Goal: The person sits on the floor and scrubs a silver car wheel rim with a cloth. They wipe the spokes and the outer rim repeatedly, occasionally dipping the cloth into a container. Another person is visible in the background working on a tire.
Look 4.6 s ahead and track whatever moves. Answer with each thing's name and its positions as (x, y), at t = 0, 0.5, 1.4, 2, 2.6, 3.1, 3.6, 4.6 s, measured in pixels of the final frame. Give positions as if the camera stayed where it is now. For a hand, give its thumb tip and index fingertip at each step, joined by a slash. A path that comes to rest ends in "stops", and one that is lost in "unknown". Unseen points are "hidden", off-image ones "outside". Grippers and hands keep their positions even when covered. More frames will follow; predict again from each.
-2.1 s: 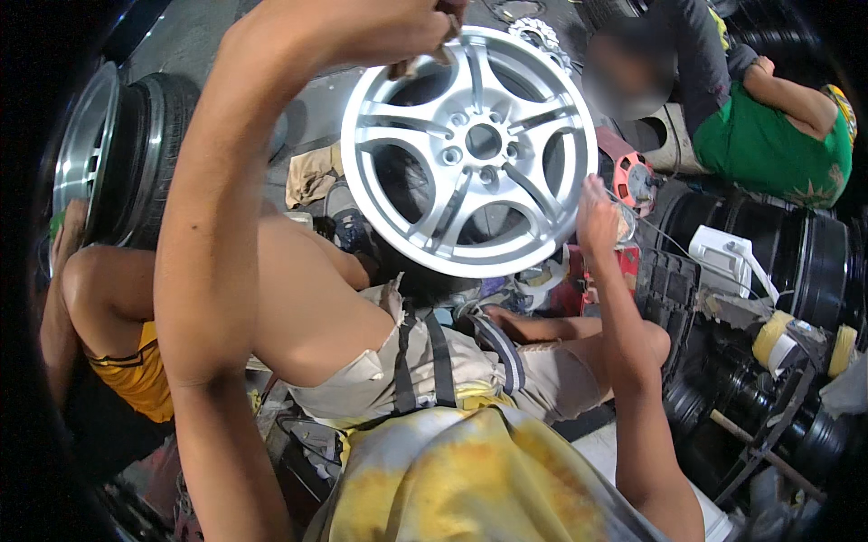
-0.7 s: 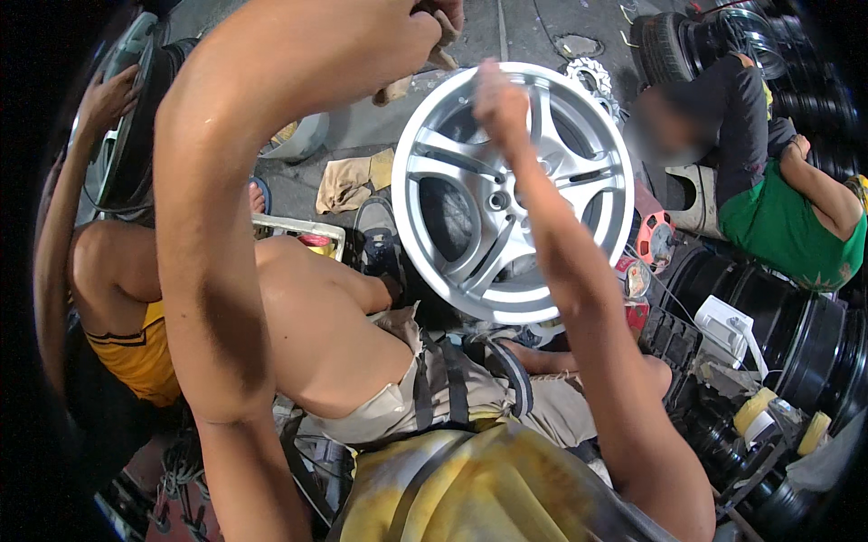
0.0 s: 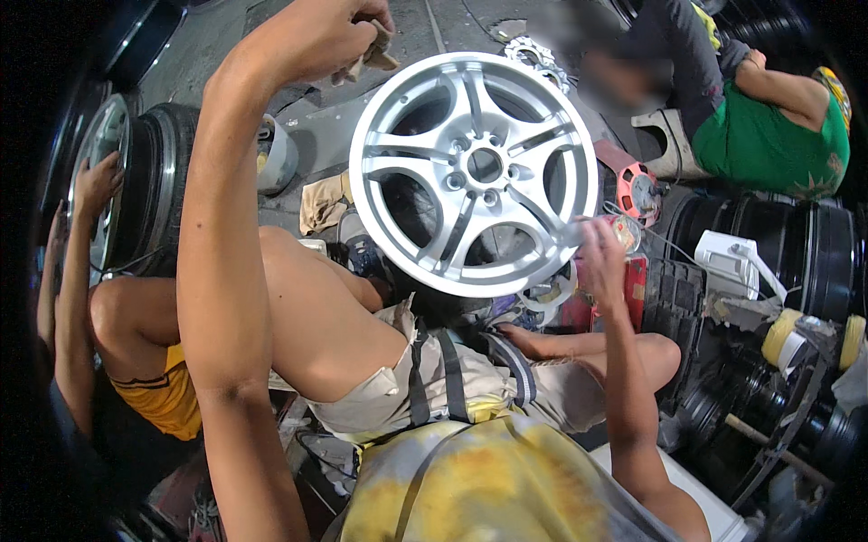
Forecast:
beige cloth: (369, 57) (471, 61) (428, 68) (489, 75) (479, 73) (474, 73) (479, 72) (492, 37)
left hand: (364, 28)/(379, 35) (483, 36)/(491, 40) (426, 44)/(442, 49) (492, 57)/(499, 63) (482, 51)/(491, 58) (478, 48)/(486, 52) (484, 43)/(489, 46) (490, 28)/(503, 19)
right hand: (585, 227)/(577, 222) (530, 282)/(537, 274) (548, 277)/(547, 280) (557, 283)/(557, 274) (552, 265)/(553, 273) (532, 274)/(545, 270) (541, 268)/(547, 267) (545, 262)/(547, 260)

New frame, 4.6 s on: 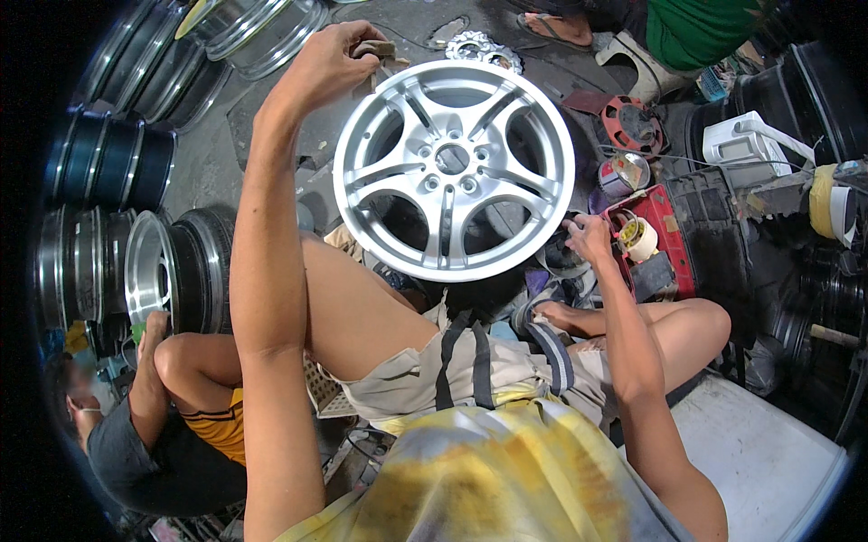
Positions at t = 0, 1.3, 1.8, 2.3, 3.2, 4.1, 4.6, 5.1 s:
beige cloth: (378, 57) (452, 155) (467, 152) (434, 165) (446, 196) (486, 131) (509, 153) (489, 235)
left hand: (369, 52)/(380, 39) (447, 182)/(449, 168) (466, 192)/(475, 169) (431, 143)/(425, 144) (464, 175)/(450, 165) (524, 151)/(510, 124) (531, 189)/(539, 180) (495, 277)/(495, 266)
right hand: (566, 230)/(569, 228) (570, 227)/(577, 219) (568, 236)/(572, 227) (572, 226)/(588, 219) (567, 231)/(578, 231) stops

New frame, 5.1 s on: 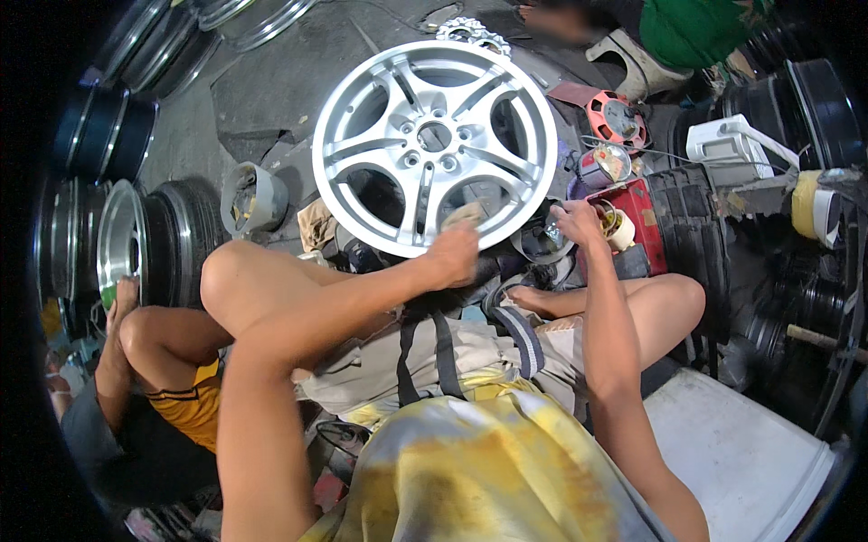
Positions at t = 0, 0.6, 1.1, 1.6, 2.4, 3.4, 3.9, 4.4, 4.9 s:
beige cloth: (464, 217) (448, 227) (453, 187) (444, 223) (554, 197) (375, 106) (370, 140) (390, 136) hidden
left hand: (468, 259)/(469, 248) (453, 259)/(454, 252) (441, 204)/(434, 202) (446, 244)/(446, 242) (551, 235)/(537, 184) (369, 118)/(371, 108) (362, 150)/(363, 150) (384, 146)/(387, 135) (260, 53)/(285, 40)
right hand: (553, 207)/(558, 214) (556, 208)/(565, 214) (566, 222)/(572, 223) (566, 226)/(573, 229) (572, 178)/(548, 162) (562, 188)/(559, 193) (533, 191)/(530, 200) (543, 160)/(539, 149) (449, 247)/(448, 243)

